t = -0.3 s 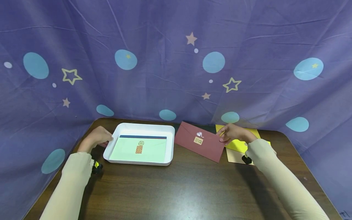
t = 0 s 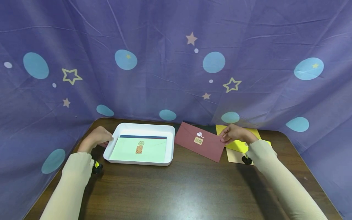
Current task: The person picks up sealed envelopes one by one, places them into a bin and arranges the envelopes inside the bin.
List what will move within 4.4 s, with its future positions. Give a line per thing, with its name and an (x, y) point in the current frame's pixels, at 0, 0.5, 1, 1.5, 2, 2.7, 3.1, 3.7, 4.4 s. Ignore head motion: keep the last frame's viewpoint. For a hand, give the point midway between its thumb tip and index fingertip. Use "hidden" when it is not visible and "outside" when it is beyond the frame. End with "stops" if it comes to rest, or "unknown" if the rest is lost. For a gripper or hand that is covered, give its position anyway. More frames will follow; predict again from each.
maroon envelope with a stamp: (200, 141) (200, 140) (200, 136) (201, 135) (202, 130) (191, 135) (185, 138) (178, 140) (173, 145)
right hand: (216, 140) (215, 138) (217, 135) (218, 134) (218, 134) (210, 134) (204, 135) (196, 135) (189, 135)

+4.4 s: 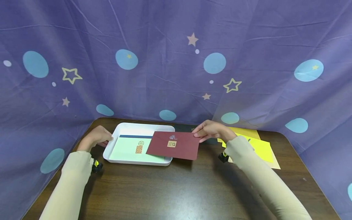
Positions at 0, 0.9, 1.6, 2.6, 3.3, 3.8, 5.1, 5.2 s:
maroon envelope with a stamp: (173, 145) (168, 146) (168, 146) (160, 145) (155, 145) (152, 146) (143, 147) (142, 147)
right hand: (189, 135) (184, 136) (185, 136) (180, 134) (175, 135) (172, 136) (163, 135) (162, 136)

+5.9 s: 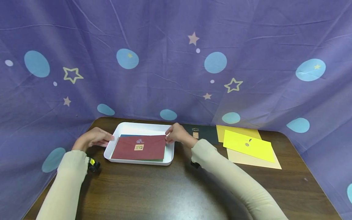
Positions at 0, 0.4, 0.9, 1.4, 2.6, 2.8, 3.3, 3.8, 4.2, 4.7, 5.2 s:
right hand: (162, 137) (162, 139) (162, 140) (162, 139) (203, 124) (209, 125) (226, 129) (240, 131) (248, 136) (253, 142) (255, 145)

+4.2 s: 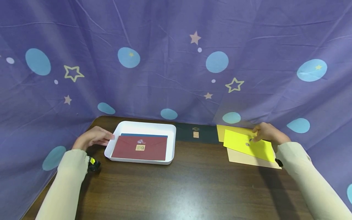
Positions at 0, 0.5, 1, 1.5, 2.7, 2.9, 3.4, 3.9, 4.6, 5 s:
bright yellow envelope: (249, 145) (249, 145) (249, 145) (248, 146) (247, 148) (246, 149) (243, 149) (242, 147) stops
right hand: (248, 136) (253, 142) (256, 145) (257, 146) (259, 146) (261, 147) (262, 148) (261, 148) (258, 147) (257, 147)

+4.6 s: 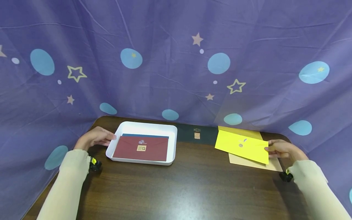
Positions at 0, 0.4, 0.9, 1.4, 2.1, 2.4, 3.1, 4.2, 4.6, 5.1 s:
bright yellow envelope: (242, 147) (241, 146) (239, 145) (237, 144) (225, 136) (217, 135) (198, 139) (180, 145) (178, 147) (176, 149)

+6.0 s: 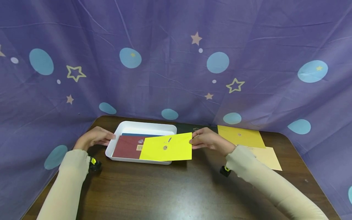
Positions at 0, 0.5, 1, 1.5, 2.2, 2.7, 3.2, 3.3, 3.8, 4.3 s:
bright yellow envelope: (167, 148) (160, 147) (155, 146) (152, 146) (144, 145) (140, 145) stops
right hand: (185, 141) (178, 139) (173, 139) (170, 138) (163, 139) (160, 139) (160, 141) (161, 141) (161, 143) (163, 145)

